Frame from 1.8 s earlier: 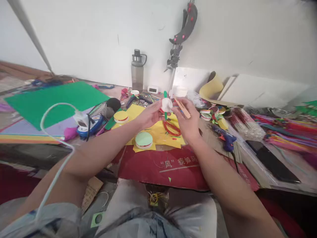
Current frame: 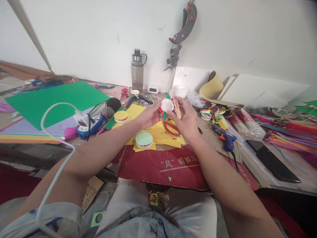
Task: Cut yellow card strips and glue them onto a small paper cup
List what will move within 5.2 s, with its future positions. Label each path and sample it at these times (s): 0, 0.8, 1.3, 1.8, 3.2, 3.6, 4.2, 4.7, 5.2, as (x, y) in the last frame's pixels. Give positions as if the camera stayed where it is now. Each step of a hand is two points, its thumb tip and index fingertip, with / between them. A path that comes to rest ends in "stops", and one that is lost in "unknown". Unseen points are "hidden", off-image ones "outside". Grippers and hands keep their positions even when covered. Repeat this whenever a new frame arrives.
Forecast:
orange craft stick: (177, 108) (182, 106) (181, 106) (187, 103) (187, 108) (190, 108) (196, 107) (193, 107) (192, 107)
left hand: (162, 95)/(171, 103) (163, 98)/(171, 103) (168, 105)/(172, 105) (167, 104)/(173, 106) (166, 105)/(170, 101) (166, 109)/(171, 101) (165, 106)/(170, 104) stops
right hand: (166, 112)/(172, 97) (170, 110)/(177, 95) (168, 111)/(177, 94) (174, 107)/(184, 92) (178, 105)/(177, 103) (183, 105)/(179, 103) (190, 102)/(186, 103) (183, 105)/(181, 102) (182, 104)/(181, 104)

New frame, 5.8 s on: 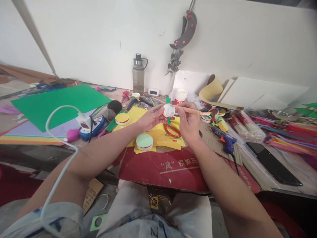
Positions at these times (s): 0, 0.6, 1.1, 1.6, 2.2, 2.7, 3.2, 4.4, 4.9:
right hand: (179, 108)/(178, 107) (178, 108)/(176, 109) (179, 108)/(176, 109) (176, 109)/(175, 110) (176, 109)/(173, 110) (177, 108)/(175, 111) (175, 110)/(175, 114) (181, 107)/(180, 108) (179, 108)/(177, 109)

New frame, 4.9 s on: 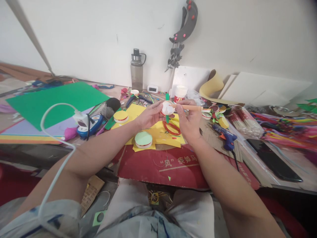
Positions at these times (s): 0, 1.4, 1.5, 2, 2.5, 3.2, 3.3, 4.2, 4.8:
left hand: (163, 104)/(169, 103) (166, 107)/(170, 103) (166, 107)/(170, 104) (166, 108)/(170, 104) (165, 107)/(169, 102) (164, 105)/(167, 101) (165, 105)/(168, 102) (167, 109)/(170, 104) (168, 110)/(171, 105)

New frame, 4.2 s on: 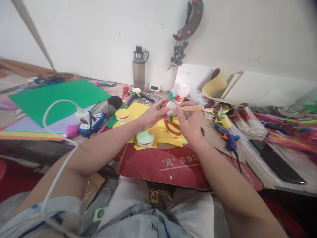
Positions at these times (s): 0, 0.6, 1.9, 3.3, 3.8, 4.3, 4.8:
orange craft stick: (191, 108) (193, 106) (196, 105) (196, 105) (197, 106) (195, 106) (194, 107)
right hand: (177, 107)/(176, 109) (181, 104)/(180, 107) (184, 102)/(182, 105) (184, 102)/(182, 104) (185, 101)/(183, 105) (184, 103)/(181, 107) (183, 103)/(181, 106)

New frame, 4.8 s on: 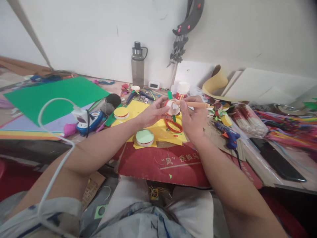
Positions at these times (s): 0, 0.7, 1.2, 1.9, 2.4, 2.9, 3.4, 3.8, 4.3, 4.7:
right hand: (182, 101)/(181, 104) (182, 102)/(180, 105) (181, 103)/(179, 105) (181, 103)/(179, 105) (179, 104)/(177, 106) stops

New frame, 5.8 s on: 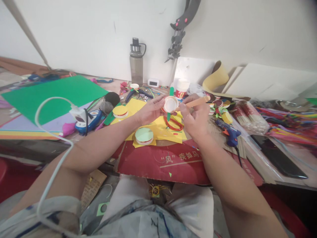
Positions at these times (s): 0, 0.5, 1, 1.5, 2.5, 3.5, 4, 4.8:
right hand: (179, 103)/(180, 109) (180, 102)/(181, 109) (184, 100)/(183, 106) (185, 100)/(182, 106) (180, 102)/(179, 105) stops

